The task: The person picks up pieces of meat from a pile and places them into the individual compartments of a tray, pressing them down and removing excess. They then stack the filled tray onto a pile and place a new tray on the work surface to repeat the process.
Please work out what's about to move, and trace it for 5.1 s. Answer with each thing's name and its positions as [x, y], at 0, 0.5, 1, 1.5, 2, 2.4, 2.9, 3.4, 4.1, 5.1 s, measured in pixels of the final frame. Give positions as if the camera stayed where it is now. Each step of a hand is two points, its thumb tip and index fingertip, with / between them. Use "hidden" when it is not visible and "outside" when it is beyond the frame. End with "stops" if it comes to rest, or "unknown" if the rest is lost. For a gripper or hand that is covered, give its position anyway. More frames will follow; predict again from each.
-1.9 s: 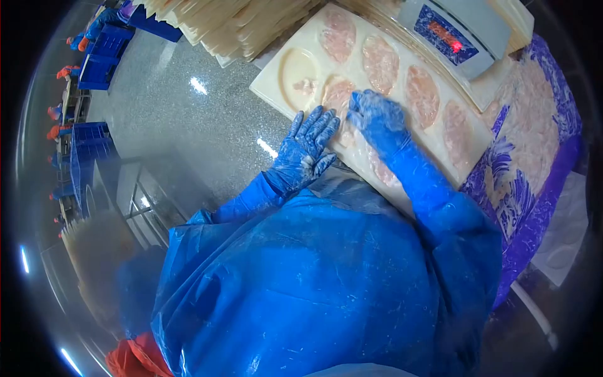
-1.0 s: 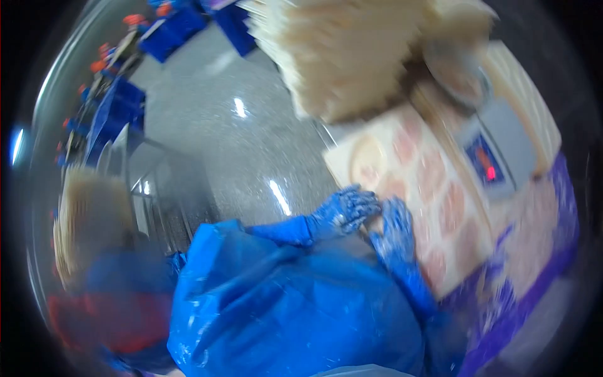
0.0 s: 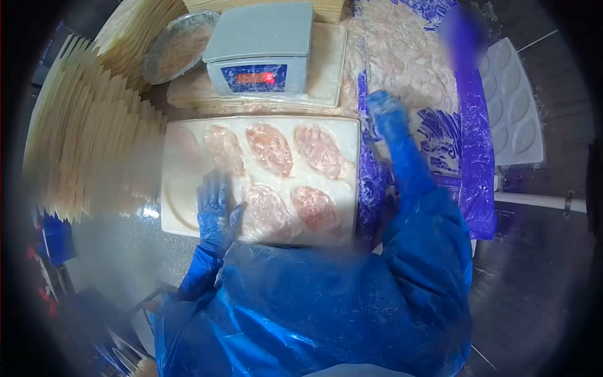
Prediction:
piece of raw pink meat: hidden hidden [377, 84] [375, 146] [189, 205] [184, 206] stops
left hand: [242, 203]/[228, 175] [235, 205]/[225, 178] [232, 201]/[225, 176] [218, 208]/[211, 189] [153, 232]/[149, 219] [175, 210]/[177, 201] [177, 205]/[181, 195] [169, 203]/[176, 192] [231, 217]/[214, 189] [239, 212]/[216, 184]
right hand: [376, 107]/[373, 101] [385, 96]/[384, 90] [375, 80]/[372, 76] [386, 128]/[390, 103] [208, 209]/[201, 209] [201, 224]/[189, 220] [197, 209]/[189, 202] [185, 224]/[175, 212] [247, 188]/[239, 180] [358, 116]/[357, 112]

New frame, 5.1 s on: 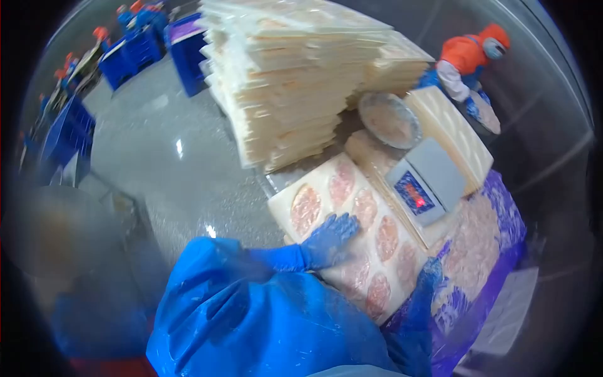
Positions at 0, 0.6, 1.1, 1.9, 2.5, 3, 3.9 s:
left hand: [351, 255]/[357, 227] [342, 264]/[363, 249] [345, 264]/[361, 248] [346, 264]/[358, 241] [345, 269]/[363, 250] [290, 204]/[290, 185] [368, 228]/[375, 203]
right hand: [430, 262]/[431, 260] [426, 258]/[431, 259] [453, 303]/[458, 304] [490, 348]/[498, 352] [460, 330]/[466, 327] [429, 263]/[431, 258] [431, 258]/[432, 258]

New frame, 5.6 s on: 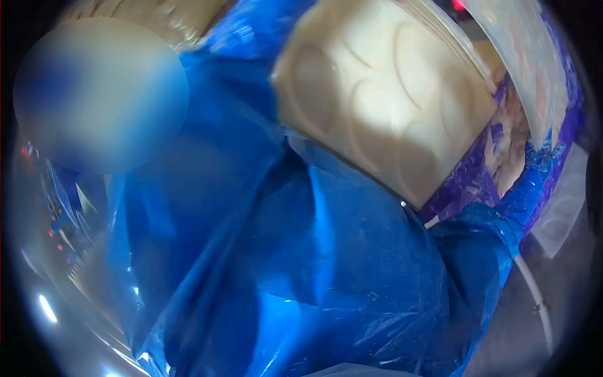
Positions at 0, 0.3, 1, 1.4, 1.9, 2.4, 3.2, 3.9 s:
clump of raw meat pieces: hidden hidden hidden hidden hidden [493, 146] [372, 137] [336, 156]

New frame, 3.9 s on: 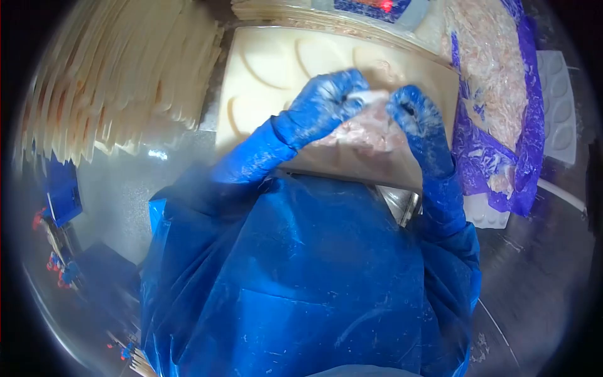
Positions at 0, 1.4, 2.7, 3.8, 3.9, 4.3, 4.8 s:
piece of raw pink meat: [372, 96] [268, 61] stops
piece of raw pink meat: hidden hidden [396, 150] [415, 88] [417, 90] [427, 101] [427, 94]
left hand: [358, 105]/[363, 94] [392, 105]/[403, 93] [406, 146]/[407, 146] [422, 82]/[423, 76] [429, 84]/[426, 78] [414, 93]/[426, 89] [414, 95]/[426, 80]
right hand: [390, 106]/[392, 98] [402, 124]/[405, 115] [404, 162]/[402, 142] [422, 98]/[429, 90] [429, 100]/[434, 92] [442, 115]/[441, 100] [452, 99]/[450, 87]

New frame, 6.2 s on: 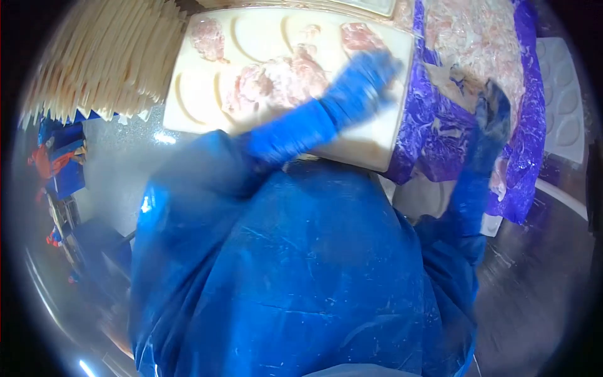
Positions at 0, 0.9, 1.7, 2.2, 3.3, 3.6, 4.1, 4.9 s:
clump of raw meat pieces: [276, 85] [272, 95] [253, 91] [253, 91] [254, 88] [248, 80] [219, 86] [214, 67]
piece of raw pink meat: hidden [307, 90] [346, 116] [348, 120] [347, 115] stops
piece of raw pink meat: hidden hidden hidden hidden [297, 107] [291, 98] [288, 97] [291, 109]
left hand: [392, 97]/[399, 66] [291, 81]/[301, 65] [329, 124]/[346, 90] [334, 143]/[347, 96] [257, 100]/[275, 91] [262, 109]/[275, 86] [246, 131]/[259, 110] [219, 64]/[225, 54]
right hand: [482, 98]/[487, 83] [307, 86]/[314, 70] [353, 150]/[357, 117] [350, 162]/[365, 126] [292, 129]/[291, 117] [283, 120]/[281, 108] [284, 145]/[287, 107] [233, 70]/[233, 63]

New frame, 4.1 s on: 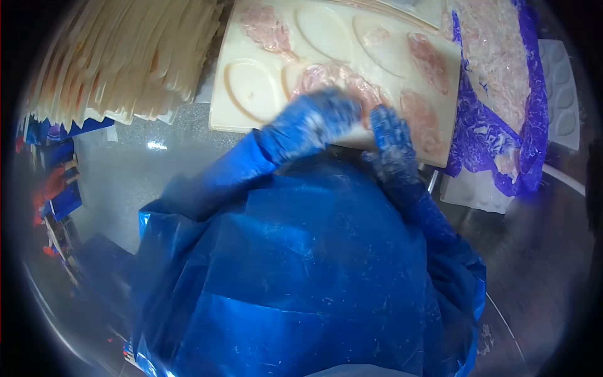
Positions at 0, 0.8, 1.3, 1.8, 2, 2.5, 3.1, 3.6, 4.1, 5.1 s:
clump of raw meat pieces: [322, 83] [319, 61] [315, 32] [325, 32] [333, 32] [319, 17] stops
small scrap of raw meat: hidden [326, 97] [326, 97] [326, 97] [326, 97] [326, 92] [369, 27] hidden hidden hidden
left hand: [347, 134]/[359, 112] [316, 58]/[318, 47] [303, 28]/[305, 23] [306, 18]/outside [334, 21]/outside [321, 104]/[324, 90] [353, 40]/[368, 16] [359, 45]/[377, 39] [346, 46]/[368, 32] [371, 34]/[380, 14]
right hand: [367, 147]/[376, 110] [328, 66]/[324, 58] [322, 45]/[323, 31] [353, 80]/[342, 58] [335, 78]/[321, 51] [337, 109]/[334, 96] [422, 64]/[422, 54] [386, 54]/[381, 49] [382, 75]/[373, 55] [375, 69]/[370, 44]

